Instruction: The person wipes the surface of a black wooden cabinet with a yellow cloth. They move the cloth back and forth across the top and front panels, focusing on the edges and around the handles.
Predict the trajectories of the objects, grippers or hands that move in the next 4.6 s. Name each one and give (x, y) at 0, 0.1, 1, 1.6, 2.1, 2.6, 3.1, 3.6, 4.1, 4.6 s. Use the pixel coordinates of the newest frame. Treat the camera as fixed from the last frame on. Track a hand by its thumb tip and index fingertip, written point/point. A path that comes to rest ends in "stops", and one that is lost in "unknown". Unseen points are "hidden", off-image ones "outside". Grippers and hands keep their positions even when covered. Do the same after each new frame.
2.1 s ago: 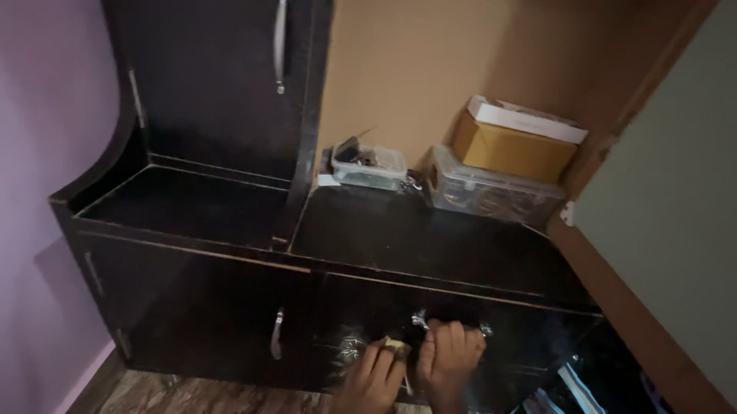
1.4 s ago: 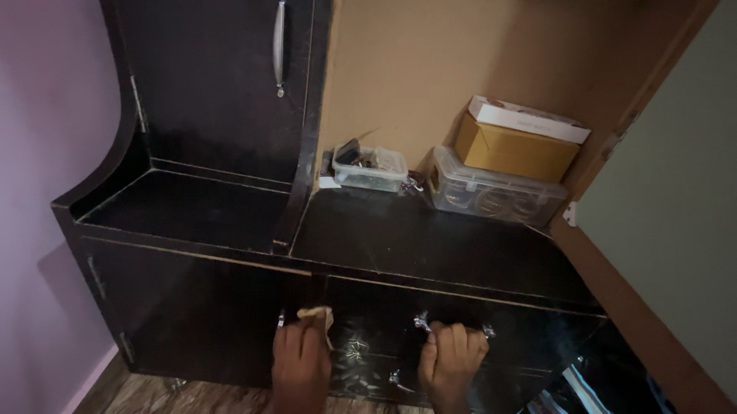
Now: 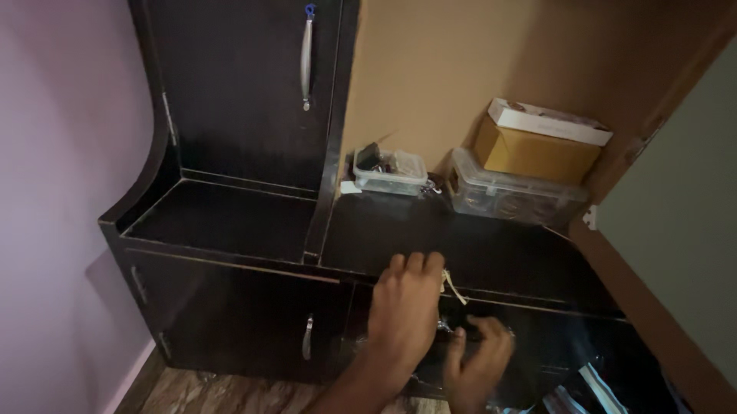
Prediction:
yellow cloth: (444, 282) (440, 278) (468, 278) (343, 251) (518, 282) (395, 266) (391, 263) (439, 272) (380, 265) (482, 274)
left hand: (429, 286)/(431, 272) (434, 277)/(427, 268) (321, 245)/(359, 226) (333, 251)/(359, 227) (322, 249)/(361, 225) (320, 245)/(358, 219) (336, 225)/(359, 217) (343, 220)/(354, 216) stops
right hand: (460, 327)/(474, 317) (465, 323)/(488, 308) (499, 270)/(490, 269) (347, 267)/(338, 251) (519, 293)/(527, 291) (403, 276)/(406, 271) (403, 272)/(406, 262) (447, 282)/(449, 277) (410, 261)/(396, 260) (487, 284)/(490, 272)

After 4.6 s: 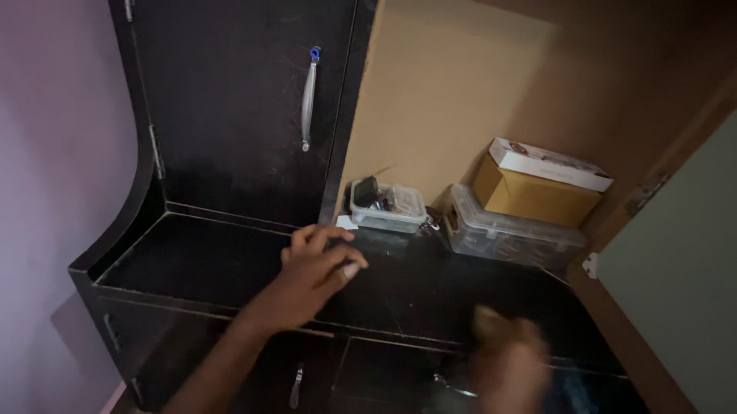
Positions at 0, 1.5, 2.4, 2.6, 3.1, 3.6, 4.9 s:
yellow cloth: (488, 323) (499, 315) (463, 282) (465, 281) (468, 279) (378, 288) (406, 272)
left hand: (352, 274)/(361, 269) (339, 240)/(331, 252) (339, 239)/(337, 254) (339, 241)/(339, 237) (339, 242)/(341, 243) (337, 241)/(343, 242) (353, 258)/(338, 280)
right hand: (494, 335)/(497, 321) (500, 333)/(502, 321) (461, 274)/(470, 279) (346, 266)/(344, 265) (468, 285)/(470, 286) (392, 314)/(379, 292) (410, 285)/(407, 288)

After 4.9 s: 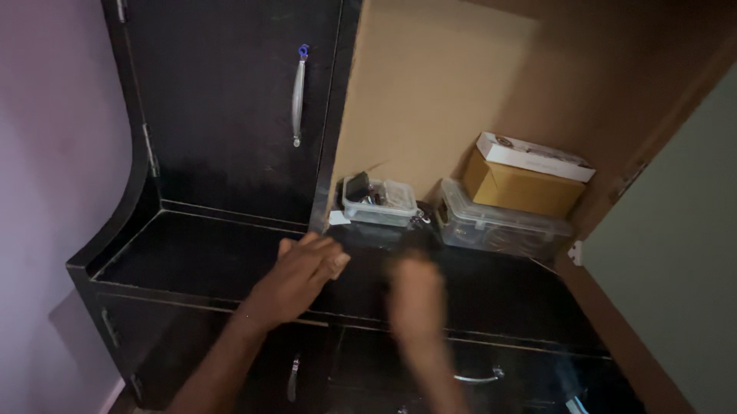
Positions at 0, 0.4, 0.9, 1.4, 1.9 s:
yellow cloth: (397, 267) (417, 303) (342, 293) (464, 306) (399, 308)
left hand: (345, 253)/(330, 275) (345, 259)/(319, 291) (347, 272)/(334, 288) (348, 279)/(320, 299) (345, 274)/(320, 292)
right hand: (402, 279)/(399, 282) (431, 323)/(430, 303) (367, 312)/(342, 292) (474, 315)/(468, 303) (415, 313)/(400, 298)

